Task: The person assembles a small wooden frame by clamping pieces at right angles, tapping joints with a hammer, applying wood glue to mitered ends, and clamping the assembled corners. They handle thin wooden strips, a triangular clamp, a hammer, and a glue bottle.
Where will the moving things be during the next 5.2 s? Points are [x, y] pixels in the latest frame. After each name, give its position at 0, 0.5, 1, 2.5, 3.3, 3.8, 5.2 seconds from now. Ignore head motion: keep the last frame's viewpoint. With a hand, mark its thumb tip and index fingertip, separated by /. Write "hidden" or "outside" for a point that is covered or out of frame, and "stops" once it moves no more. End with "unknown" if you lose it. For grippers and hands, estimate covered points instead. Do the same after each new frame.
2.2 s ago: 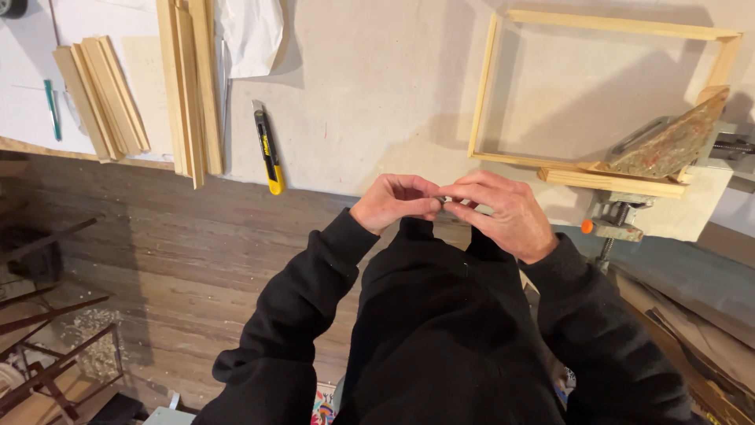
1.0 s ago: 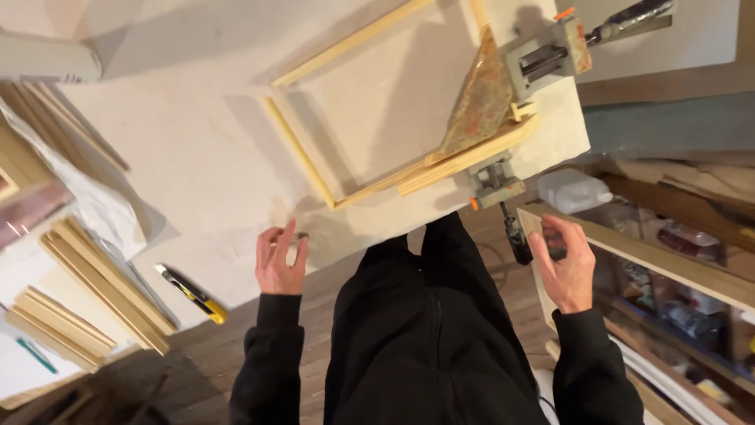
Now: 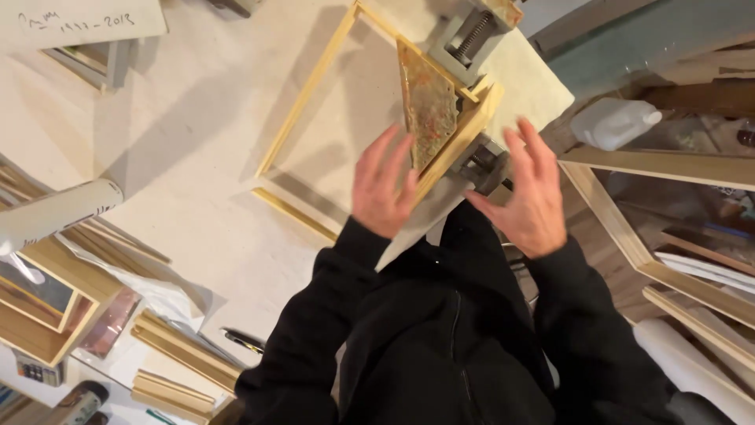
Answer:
black clamp screw handle: [532, 226] [568, 223] stops
thin mitered wooden frame strip: [419, 175] [420, 188] [418, 190] [425, 198] [438, 187] stops
thick wooden spacer strip: [457, 143] [460, 163] [448, 176] [450, 189] [455, 180] [451, 185] [439, 187]
left hand: [418, 179]/[415, 146] [412, 197]/[414, 181] [412, 196]/[414, 183] [405, 210]/[407, 189] [403, 213]/[402, 193] [403, 211]/[400, 192] [398, 211]/[396, 191]
right hand: [477, 195]/[516, 133] [468, 179]/[502, 114] [471, 178]/[485, 130] [501, 123]/[517, 112] [503, 118]/[517, 114] [504, 122]/[517, 116] [504, 117]/[533, 105]

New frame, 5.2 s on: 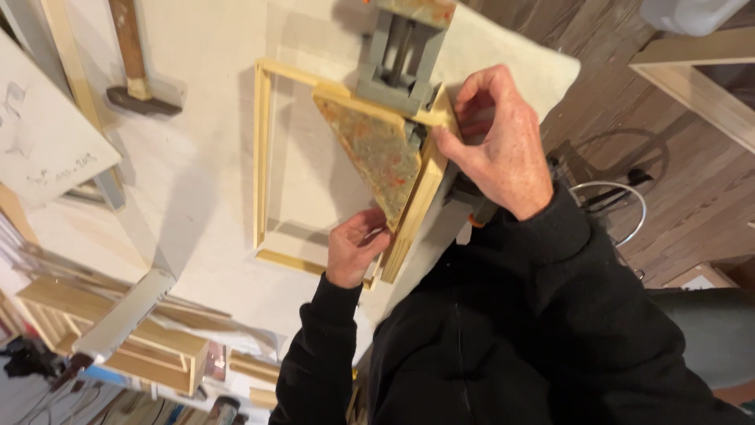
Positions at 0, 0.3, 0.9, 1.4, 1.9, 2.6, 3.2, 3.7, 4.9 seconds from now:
black clamp screw handle: [599, 218] [599, 218] [599, 218] [599, 218] [599, 218] [599, 218] [579, 227] [583, 223] [569, 219]
right hand: [439, 126]/[471, 99] [484, 93]/[497, 80] [505, 123]/[507, 121] [480, 120]/[486, 95] [478, 126]/[481, 100] [444, 264]/[448, 240] [569, 240]/[580, 209] [589, 216]/[571, 224] [548, 230]/[565, 217]

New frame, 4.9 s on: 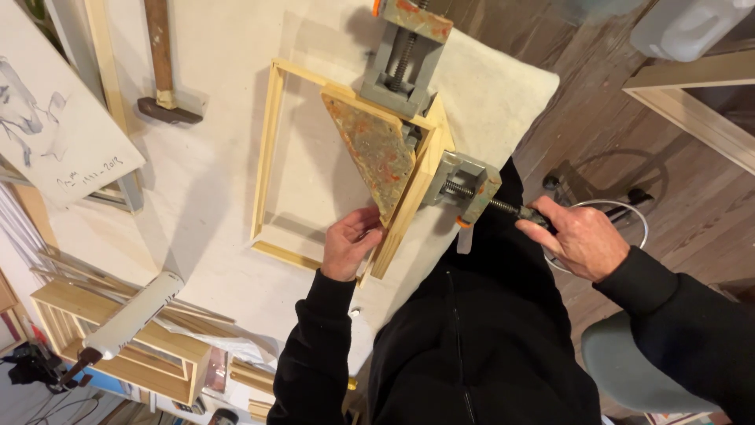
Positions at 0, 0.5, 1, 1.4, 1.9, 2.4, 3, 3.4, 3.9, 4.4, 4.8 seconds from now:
small stack of metal V-nails: [355, 312] [355, 312] [355, 312] [355, 312] [355, 312] [355, 312] [355, 312] [355, 312] [358, 338] [361, 369] [363, 378]
black clamp screw handle: [544, 220] [532, 210] [532, 208] [528, 200] [533, 203] [530, 200] [470, 226] stops
thin mitered wooden frame strip: [394, 210] hidden hidden hidden [351, 210] stops
left hand: [380, 231]/[379, 205] [402, 192]/[398, 161] [438, 166]/[429, 124] [441, 164]/[432, 121] [439, 171]/[443, 125] [437, 176]/[437, 130] [349, 310]/[332, 307] [343, 285]/[323, 279] [371, 326]/[367, 316] [376, 347]/[379, 339] [382, 347]/[386, 336]
right hand: [525, 230]/[540, 218] [519, 218]/[523, 202] [519, 216]/[524, 202] [509, 209]/[537, 199] [518, 207]/[545, 202] [522, 215]/[546, 212] [502, 233]/[492, 201] [394, 295]/[383, 281] [353, 355]/[341, 351] [369, 364]/[358, 364] [381, 361]/[369, 360]

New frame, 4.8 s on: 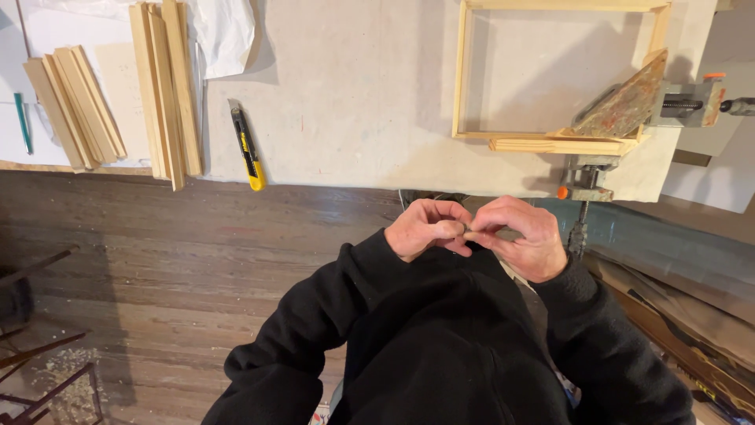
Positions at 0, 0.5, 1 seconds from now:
small stack of metal V-nails: [465, 229] [435, 179] [402, 123]
left hand: [458, 226]/[468, 224] [393, 150]/[394, 143] [473, 173]/[477, 163]
right hand: [473, 235]/[478, 223] [539, 204]/[529, 209] [554, 206]/[539, 209]

